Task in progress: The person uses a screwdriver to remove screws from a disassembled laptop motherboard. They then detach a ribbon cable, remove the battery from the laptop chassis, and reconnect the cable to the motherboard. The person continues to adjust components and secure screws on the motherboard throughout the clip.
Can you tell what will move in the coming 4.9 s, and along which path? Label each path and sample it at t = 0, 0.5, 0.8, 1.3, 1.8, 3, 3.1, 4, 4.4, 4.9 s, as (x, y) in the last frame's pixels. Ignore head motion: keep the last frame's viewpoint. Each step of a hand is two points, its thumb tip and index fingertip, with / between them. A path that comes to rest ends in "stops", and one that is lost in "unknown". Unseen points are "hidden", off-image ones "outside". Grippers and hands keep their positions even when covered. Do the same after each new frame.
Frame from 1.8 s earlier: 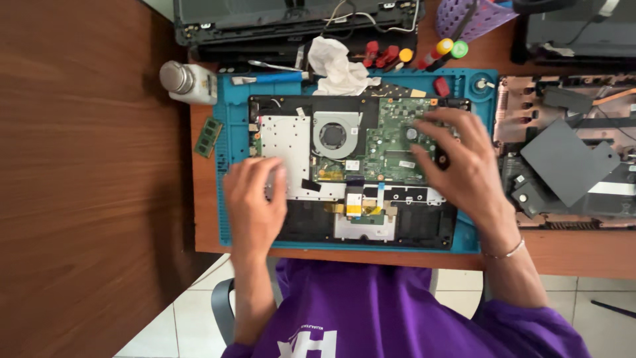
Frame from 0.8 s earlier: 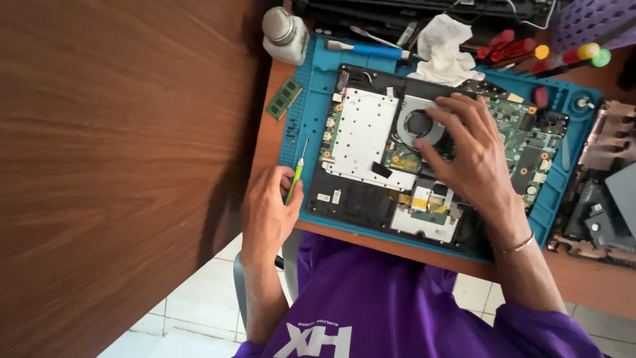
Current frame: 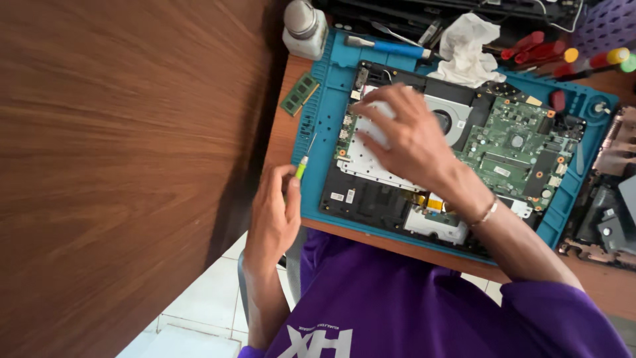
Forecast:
green-handled screwdriver: (302, 167) (318, 179) (318, 180) (313, 180) (323, 158) (311, 164) (314, 165) (318, 173) (323, 165) (333, 117)
open laptop chassis with motherboard: (447, 157) (447, 157) (447, 157) (447, 157) (447, 157) (456, 177) (462, 183) (444, 191) stops
left hand: (296, 178)/(293, 169) (313, 184)/(314, 177) (313, 184)/(315, 178) (310, 184)/(313, 177) (312, 168)/(314, 164) (308, 169)/(317, 180) (313, 173)/(320, 186) (319, 179)/(323, 164) (324, 172)/(325, 163) (320, 128)/(317, 120)
right hand: (356, 133)/(355, 109) (431, 109)/(446, 79) (433, 109)/(447, 79) (431, 109)/(446, 81) (446, 123)/(452, 92) (558, 177)/(593, 154) (561, 178)/(600, 154) (538, 187)/(570, 163) (535, 186)/(570, 159) (529, 165)/(577, 137)

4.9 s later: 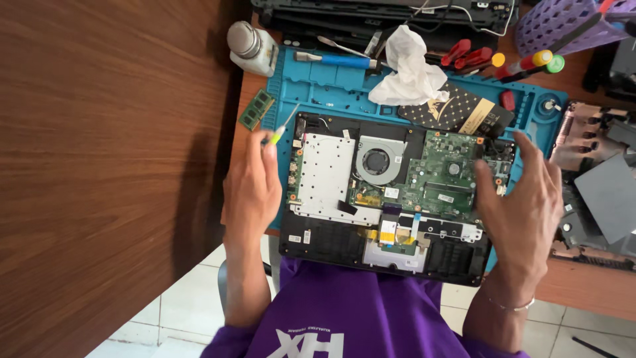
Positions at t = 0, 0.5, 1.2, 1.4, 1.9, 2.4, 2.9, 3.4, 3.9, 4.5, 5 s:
green-handled screwdriver: (277, 135) (286, 110) (311, 142) (337, 162) (352, 171) (352, 172) (358, 175) (364, 175) (336, 160) (343, 142) hidden
left hand: (271, 146)/(270, 138) (280, 115)/(278, 109) (298, 139)/(300, 144) (327, 155)/(325, 157) (344, 164)/(338, 169) (345, 167)/(341, 168) (351, 169)/(347, 170) (359, 177)/(357, 169) (337, 164)/(333, 156) (341, 148)/(328, 145) (341, 147)/(349, 138)
right hand: (479, 166)/(519, 135) (405, 144)/(405, 124) (398, 154)/(405, 128) (396, 162)/(398, 139) (395, 168)/(398, 158) (398, 169)/(403, 160) (398, 172)/(406, 165) (407, 173)/(413, 165) (403, 170)/(416, 128) (391, 176)/(405, 140) (390, 177)/(408, 137)

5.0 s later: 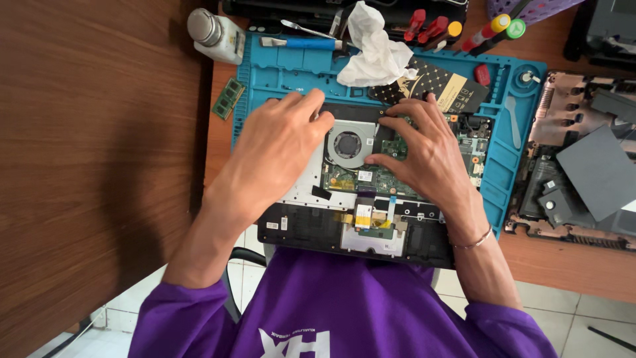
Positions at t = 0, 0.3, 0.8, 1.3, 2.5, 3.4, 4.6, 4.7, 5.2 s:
green-handled screwdriver: hidden hidden hidden hidden hidden hidden (298, 120) (272, 121) (246, 171)
left hand: (311, 132)/(319, 123) (313, 125)/(305, 122) (307, 128)/(314, 117) (305, 122)/(304, 109) (310, 122)/(309, 109) (319, 126)/(316, 120) (299, 124)/(283, 125) (271, 130)/(257, 133) (248, 178)/(253, 181)
right hand: (367, 162)/(382, 120) (367, 163)/(381, 121) (367, 161)/(380, 122) (368, 162)/(380, 123) (369, 161)/(380, 124) (370, 161)/(381, 126) (392, 154)/(398, 119) (409, 154)/(417, 122) (472, 172)/(496, 150)

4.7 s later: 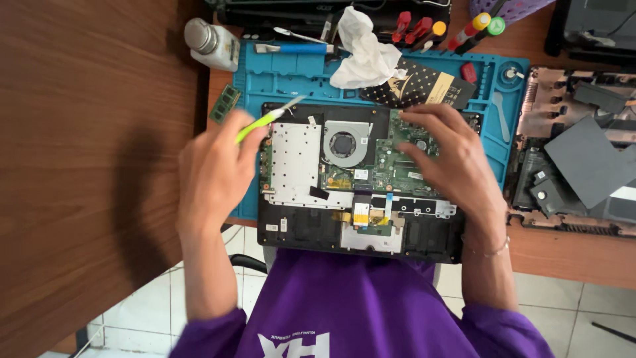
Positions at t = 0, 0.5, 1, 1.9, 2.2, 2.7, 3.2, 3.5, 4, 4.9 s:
green-handled screwdriver: (262, 122) (241, 173) (235, 171) (237, 173) (240, 174) (242, 173) (228, 177) (229, 180) (229, 174) (227, 163)
open laptop chassis with motherboard: (367, 183) (364, 181) (363, 182) (364, 179) (369, 180) (378, 182) (383, 175) stops
left hand: (262, 131)/(249, 135) (242, 180)/(249, 183) (234, 179)/(247, 185) (236, 182)/(252, 181) (237, 182)/(250, 191) (239, 182)/(256, 177) (226, 185)/(223, 178) (229, 189)/(224, 179) (230, 182)/(223, 173) (226, 171)/(220, 162)
right hand: (397, 149)/(403, 116) (462, 164)/(484, 141) (466, 171)/(483, 141) (474, 181)/(487, 149) (480, 182)/(492, 151) (485, 176)/(503, 147) (398, 149)/(405, 115) (347, 155)/(347, 122) (295, 161)/(289, 132) (281, 152)/(273, 125)

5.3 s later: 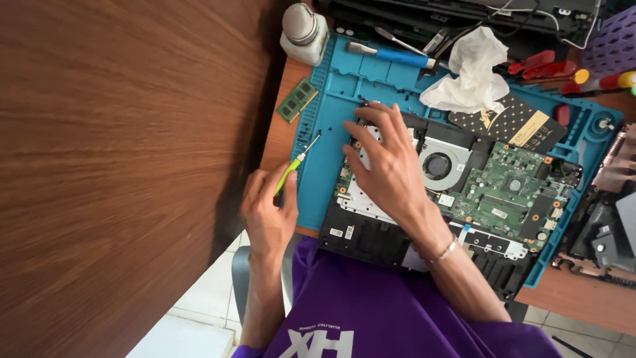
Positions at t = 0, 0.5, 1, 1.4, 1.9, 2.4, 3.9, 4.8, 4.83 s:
green-handled screwdriver: (295, 164) (296, 162) (323, 122) (287, 140) (282, 145) (284, 150) (296, 166) stops
left hand: (293, 173)/(287, 161) (293, 172)/(291, 159) (319, 132)/(318, 119) (285, 148)/(282, 138) (278, 155)/(277, 144) (282, 158)/(281, 146) (294, 174)/(288, 166) stops
right hand: (345, 150)/(347, 125) (333, 146)/(326, 122) (357, 91)/(358, 84) (365, 98)/(362, 78) (347, 98)/(341, 92) (340, 96)/(344, 91) (345, 125)/(347, 118) (340, 130)/(340, 123) (340, 130)/(340, 123)

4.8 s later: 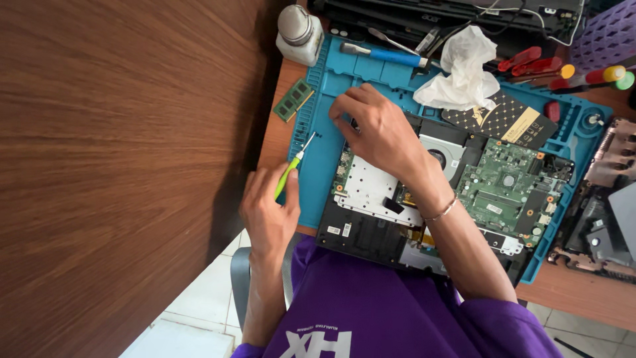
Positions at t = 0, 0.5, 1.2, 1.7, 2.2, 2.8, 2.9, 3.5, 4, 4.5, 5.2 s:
green-handled screwdriver: (294, 162) (295, 166) (293, 167) (293, 166) (296, 166) (296, 168) (295, 168) (295, 169) (317, 138) (335, 110) (334, 122)
left hand: (293, 171)/(287, 164) (295, 173)/(290, 166) (293, 175)/(287, 168) (293, 175)/(286, 169) (295, 172)/(290, 165) (296, 176)/(291, 168) (295, 177)/(290, 169) (295, 176)/(290, 170) (315, 147)/(311, 139) (332, 117)/(329, 108) (328, 132)/(326, 120)
right hand: (339, 124)/(338, 117) (334, 131)/(330, 125) (320, 138)/(318, 133) (318, 141)/(316, 135) (329, 128)/(329, 125) (328, 137)/(326, 132) (326, 137)/(326, 132) (334, 140)/(327, 134) (366, 85)/(370, 83) (358, 86)/(357, 78) (381, 103)/(377, 94)

